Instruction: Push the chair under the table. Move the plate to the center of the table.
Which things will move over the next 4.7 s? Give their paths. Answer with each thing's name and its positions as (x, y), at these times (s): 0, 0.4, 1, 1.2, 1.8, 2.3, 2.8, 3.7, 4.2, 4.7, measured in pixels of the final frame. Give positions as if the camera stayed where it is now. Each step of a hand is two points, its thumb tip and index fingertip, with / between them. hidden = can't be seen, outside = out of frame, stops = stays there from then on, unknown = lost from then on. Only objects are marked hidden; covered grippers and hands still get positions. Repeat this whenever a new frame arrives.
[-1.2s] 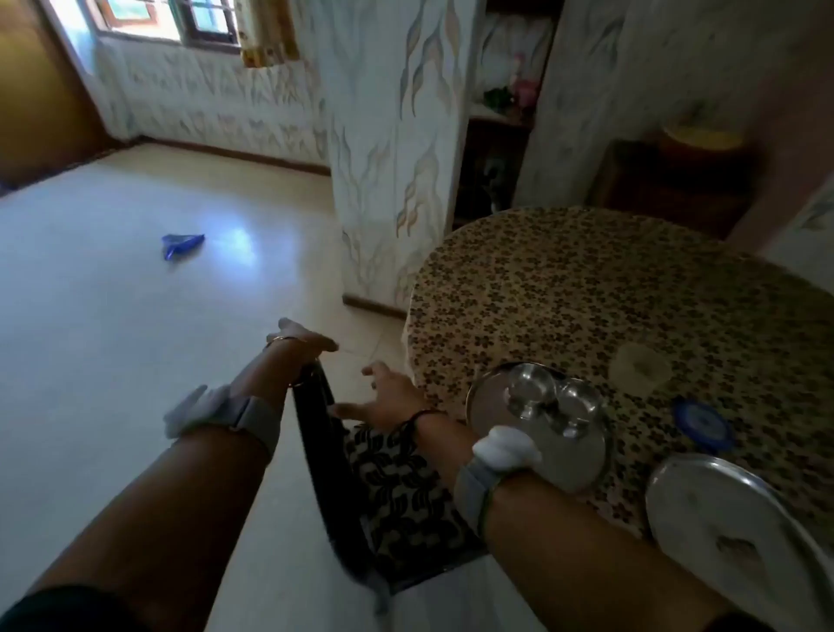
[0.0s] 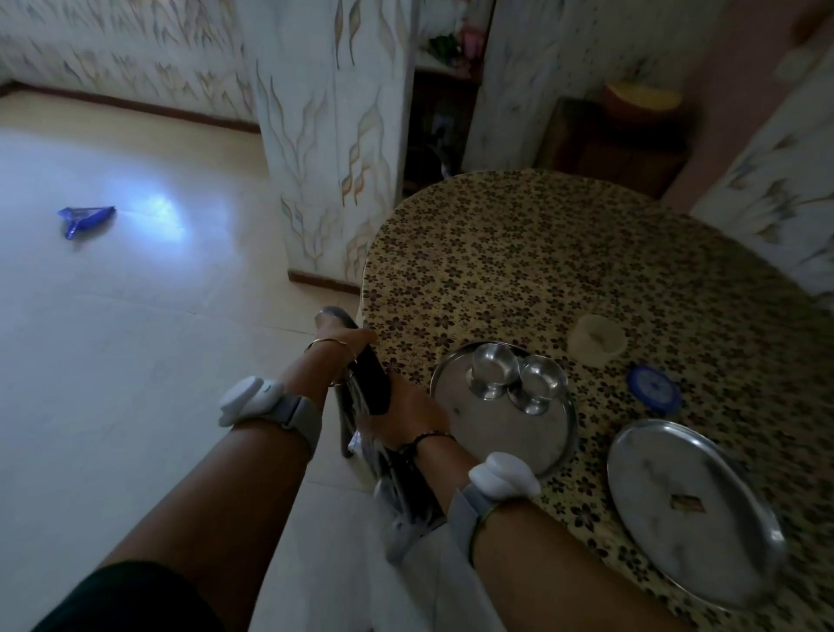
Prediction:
black plastic chair: (380, 437) (404, 435) (348, 392) stops
steel plate with two small bowls: (503, 412) (503, 412) (503, 412) (503, 412) (503, 412) (503, 412) (503, 412) (503, 412) (574, 440) (654, 472)
left hand: (375, 338)/(334, 322) (404, 330)/(370, 331) (785, 420)/(787, 432) outside outside outside outside unknown
right hand: (351, 416)/(377, 386) (393, 413)/(411, 382) outside outside outside outside outside (576, 402)/(588, 385) unknown

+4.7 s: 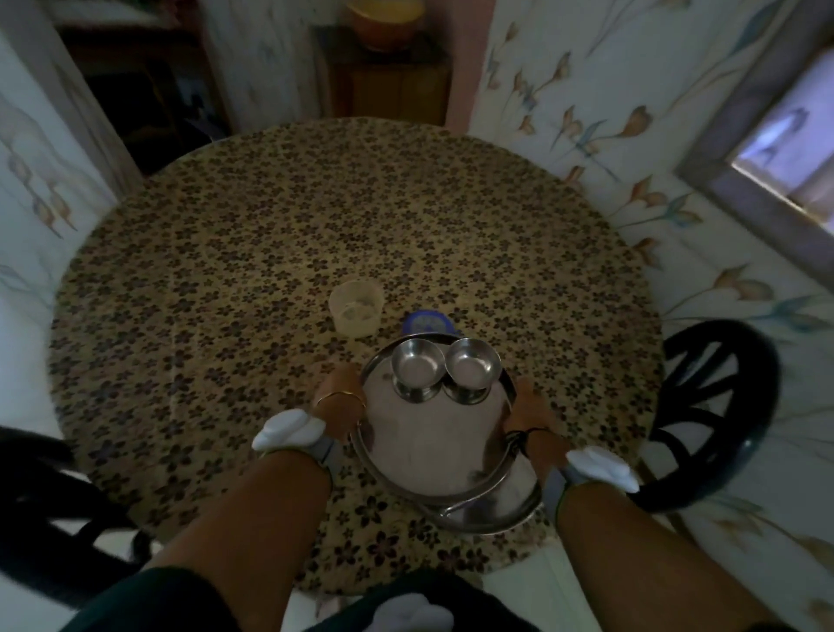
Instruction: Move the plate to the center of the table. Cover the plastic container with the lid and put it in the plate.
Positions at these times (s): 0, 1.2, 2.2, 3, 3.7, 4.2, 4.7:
steel plate with two small bowls: (433, 420) (465, 446) stops
translucent plastic container: (356, 308) (352, 305) (404, 296) (411, 302) (414, 299) (400, 370) (424, 456)
round blue lid: (427, 324) (418, 325) (437, 297) (442, 297) (441, 293) (423, 358) (418, 451)
left hand: (357, 389)/(345, 376) (375, 328)/(315, 293) (431, 312)/(381, 242) (417, 253)/(412, 262) (423, 257)/(412, 250) (394, 308)/(406, 312) (372, 341)/(378, 350)
right hand: (504, 408)/(525, 381) (410, 343)/(427, 299) (424, 286)/(416, 262) (430, 278)/(423, 245) (433, 261)/(410, 249) (391, 338)/(400, 330) (397, 486)/(397, 422)

